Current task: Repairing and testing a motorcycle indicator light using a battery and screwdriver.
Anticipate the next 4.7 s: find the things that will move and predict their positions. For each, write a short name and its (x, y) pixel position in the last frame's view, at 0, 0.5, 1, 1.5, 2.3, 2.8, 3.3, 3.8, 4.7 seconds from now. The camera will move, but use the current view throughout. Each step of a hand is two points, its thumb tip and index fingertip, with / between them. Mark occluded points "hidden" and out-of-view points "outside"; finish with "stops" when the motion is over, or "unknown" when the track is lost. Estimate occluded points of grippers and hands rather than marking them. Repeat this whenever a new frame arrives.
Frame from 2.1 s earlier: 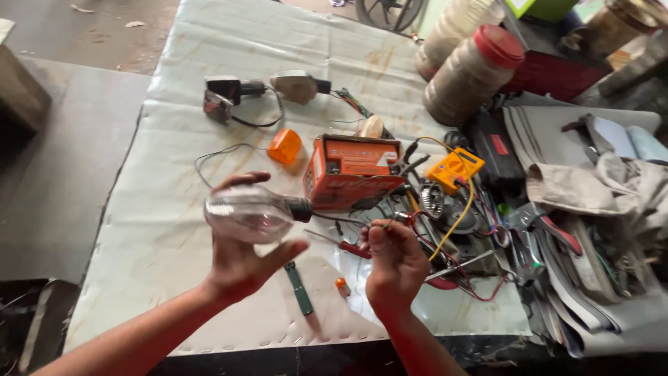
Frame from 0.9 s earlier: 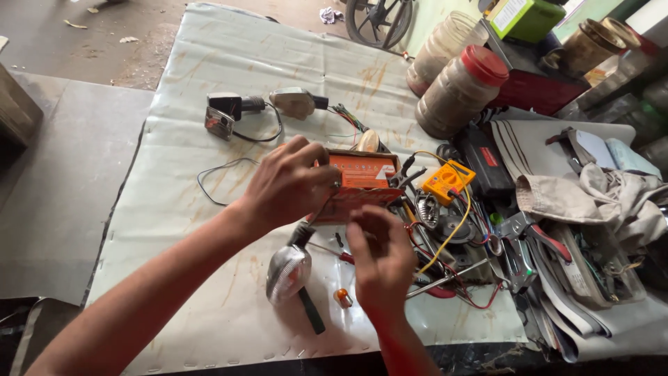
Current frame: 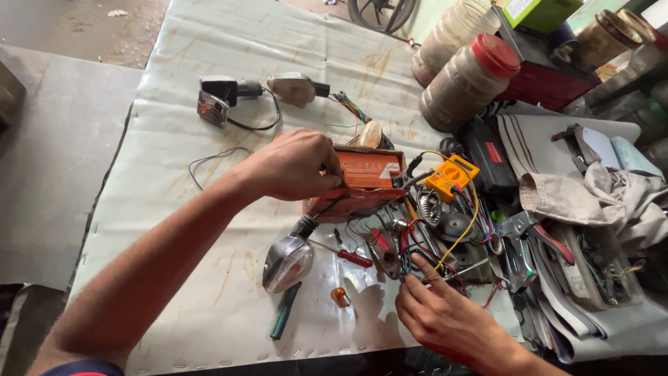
black indicator housing with wire: (290, 256) (279, 255) (275, 253) (276, 250) (281, 246) (289, 241) (296, 241) (307, 237) (326, 242)
clear indicator lens with reflector: (287, 270) (280, 268) (277, 266) (279, 264) (279, 260) (287, 254) (297, 253) (309, 250) (309, 270)
left hand: (332, 186)/(335, 178) (326, 191)/(333, 177) (323, 187)/(328, 177) (322, 185)/(330, 175) (320, 180)/(327, 173) (314, 176)/(322, 174) (315, 176)/(322, 171) (313, 255)/(295, 216) (320, 285)/(315, 181)
right hand: (414, 309)/(418, 301) (381, 246)/(374, 231) (354, 198)/(354, 174) (350, 196)/(353, 188) (368, 192)/(375, 192) (384, 198)/(389, 199) (362, 246)/(387, 199) (327, 298)/(342, 249) (350, 259)/(326, 246)

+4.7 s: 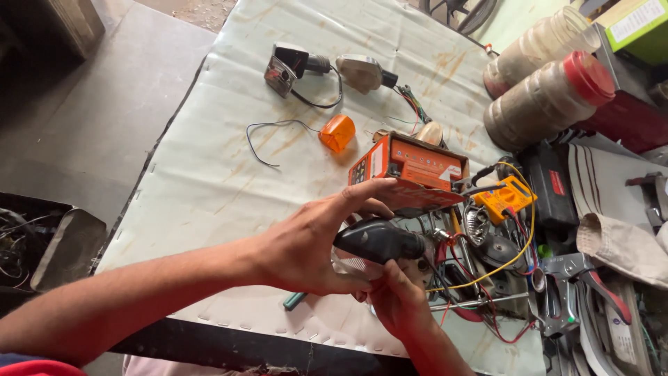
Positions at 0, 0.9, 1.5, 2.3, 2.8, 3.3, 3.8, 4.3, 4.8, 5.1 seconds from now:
black indicator housing with wire: (378, 241) (372, 261) (274, 215) (286, 215) (298, 219) (306, 241) (305, 247) (299, 250) (300, 250) (305, 250)
clear indicator lens with reflector: (355, 265) (344, 241) (288, 179) (291, 191) (293, 198) (301, 227) (298, 226) (291, 229) stops
green-handled screwdriver: (295, 300) (295, 300) (325, 265) (345, 247) (342, 253) (349, 268) (365, 255) (353, 259) (359, 253) (371, 250)
left hand: (367, 284)/(392, 178) (355, 290)/(376, 237) (282, 167)/(286, 200) (299, 173)/(293, 206) (317, 224)/(306, 205) (323, 254)/(310, 230) (313, 246)/(306, 231) (314, 253)/(302, 236) (314, 255)/(304, 237) (317, 258)/(309, 236)
right hand: (394, 263)/(370, 244) (360, 258)/(394, 241) (314, 305)/(317, 286) (361, 266)/(357, 248) (358, 272)/(345, 259) (351, 276)/(340, 259) (395, 257)/(381, 241) (362, 273)/(360, 253) (360, 267)/(363, 243) (375, 261)/(382, 245)

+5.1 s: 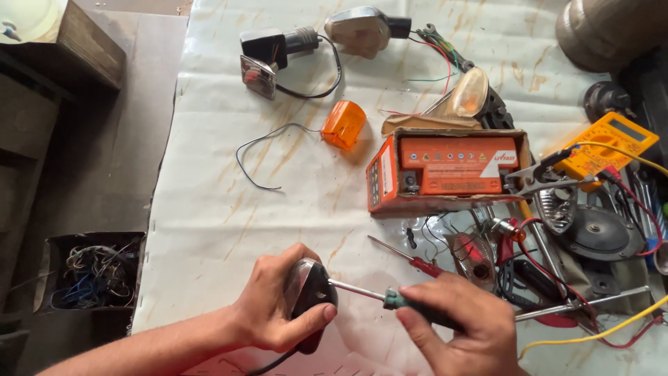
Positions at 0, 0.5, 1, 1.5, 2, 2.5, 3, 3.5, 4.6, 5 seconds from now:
clear indicator lens with reflector: (296, 282) (295, 281) (290, 279) (290, 280) (289, 278) (292, 280) (292, 278) (288, 274) (291, 267) (291, 266)
green-handled screwdriver: (392, 300) (391, 309) (388, 309) (392, 313) (389, 312) (397, 313) (408, 313) (398, 307) (381, 290) (382, 289)
left hand: (328, 310)/(319, 278) (329, 305)/(315, 277) (328, 301)/(311, 274) (329, 303)/(312, 275) (325, 300)/(310, 274) (327, 304)/(312, 275) (327, 303)/(313, 275) (324, 296)/(310, 269) (327, 291)/(317, 262) (327, 290)/(317, 261)
right hand: (403, 310)/(408, 287) (395, 317)/(387, 297) (400, 318)/(386, 301) (393, 315)/(397, 299) (399, 318)/(394, 294) (405, 313)/(401, 289) (400, 314)/(409, 297) (394, 315)/(402, 286) (399, 302)/(418, 274) (403, 304)/(412, 274)

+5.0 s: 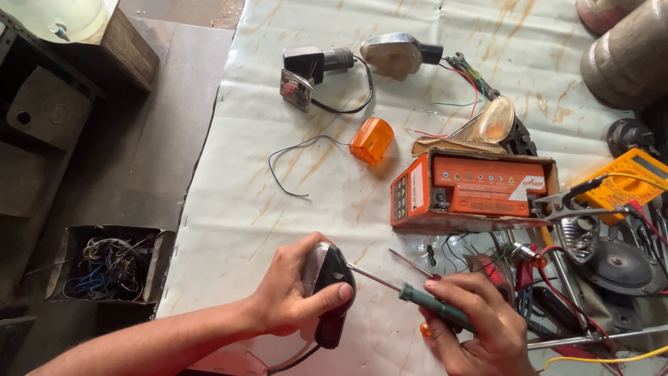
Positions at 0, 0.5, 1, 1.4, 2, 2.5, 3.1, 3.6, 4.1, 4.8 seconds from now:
black indicator housing with wire: (333, 289) (320, 271) (336, 279) (362, 305) (371, 319) (369, 302) (380, 291) (379, 288) (381, 285) (360, 304)
clear indicator lens with reflector: (313, 267) (305, 271) (320, 275) (337, 287) (353, 289) (348, 276) (328, 279) (324, 278) (323, 278) (325, 287)
green-handled screwdriver: (408, 292) (427, 266) (423, 267) (411, 279) (412, 269) stops
left hand: (349, 292)/(337, 264) (319, 287)/(301, 248) (336, 297)/(320, 253) (357, 316)/(356, 276) (364, 299)/(363, 277) (358, 279)/(359, 263) (329, 252)/(331, 244) (321, 257)/(331, 244) (317, 259)/(331, 240) (338, 293)/(328, 263)
right hand: (420, 311)/(432, 282) (433, 282)/(445, 264) (427, 282)/(437, 262) (412, 285)/(422, 271) (358, 320)/(362, 286) (367, 299)/(362, 275) (392, 278)/(378, 265) (421, 277)/(368, 251) (406, 279)/(362, 286) (360, 312)/(356, 305)

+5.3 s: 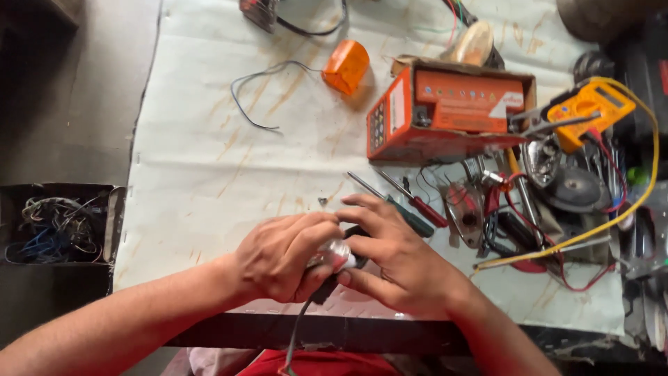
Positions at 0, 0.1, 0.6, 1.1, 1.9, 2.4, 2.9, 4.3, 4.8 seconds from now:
black indicator housing with wire: (350, 249) (347, 256) (339, 236) (349, 245) (337, 263) (338, 272) (332, 284) (339, 278) (332, 278)
clear indicator lens with reflector: (330, 255) (335, 264) (341, 258) (325, 244) (298, 205) (283, 212) (262, 198) stops
small amber bulb: hidden hidden hidden (328, 247) (351, 248) (355, 250) (336, 262) (320, 237) (318, 232)
left hand: (336, 259)/(333, 225) (332, 270)/(334, 236) (336, 268)/(332, 233) (330, 241)/(322, 215) (311, 211)/(304, 187) (316, 208)/(314, 191) (328, 277)/(341, 257) (318, 253)/(319, 227) (314, 230)/(320, 223)
right hand: (339, 281)/(332, 253) (338, 288)/(327, 254) (341, 271)/(342, 242) (354, 264)/(346, 238) (355, 278)/(351, 248) (361, 279)/(350, 255) (345, 290)/(340, 260) (352, 285)/(349, 259) (342, 292)/(342, 257)

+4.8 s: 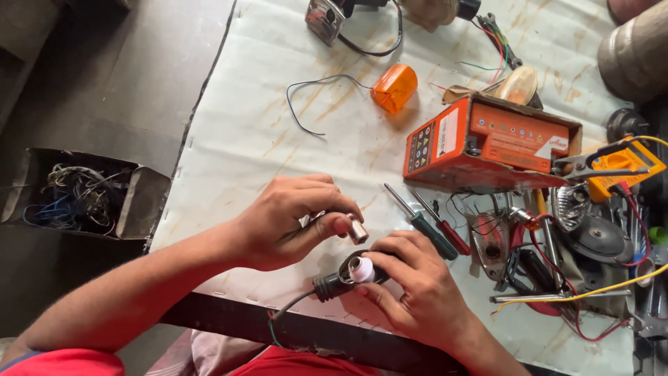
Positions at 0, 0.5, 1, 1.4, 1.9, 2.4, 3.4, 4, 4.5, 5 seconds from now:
black indicator housing with wire: (351, 275) (356, 275) (370, 245) stops
small red-handled screwdriver: (443, 225) (443, 225) (429, 209) (416, 224) (392, 235) (406, 218) (383, 256) (407, 258) (424, 258) (443, 257)
small amber bulb: (353, 227) (357, 219) (345, 202) (361, 226) (360, 232) (361, 240) (355, 245) (375, 265) (388, 260) (399, 257)
left hand: (351, 223)/(356, 218) (350, 226)/(354, 208) (336, 210)/(353, 204) (352, 227)/(366, 239) (354, 230)/(368, 243) (355, 241)/(368, 248) (355, 259)/(361, 243) (365, 277)/(376, 253) (371, 260)/(341, 262) (375, 259)/(347, 258)
right hand: (359, 290)/(365, 256) (359, 280)/(371, 256) (435, 219)/(437, 207) (421, 244)/(421, 228) (412, 248)/(400, 226) (420, 226)/(414, 208) (398, 255)/(389, 242) (388, 273)/(372, 261) (373, 278)/(361, 269) (424, 267)/(400, 257)

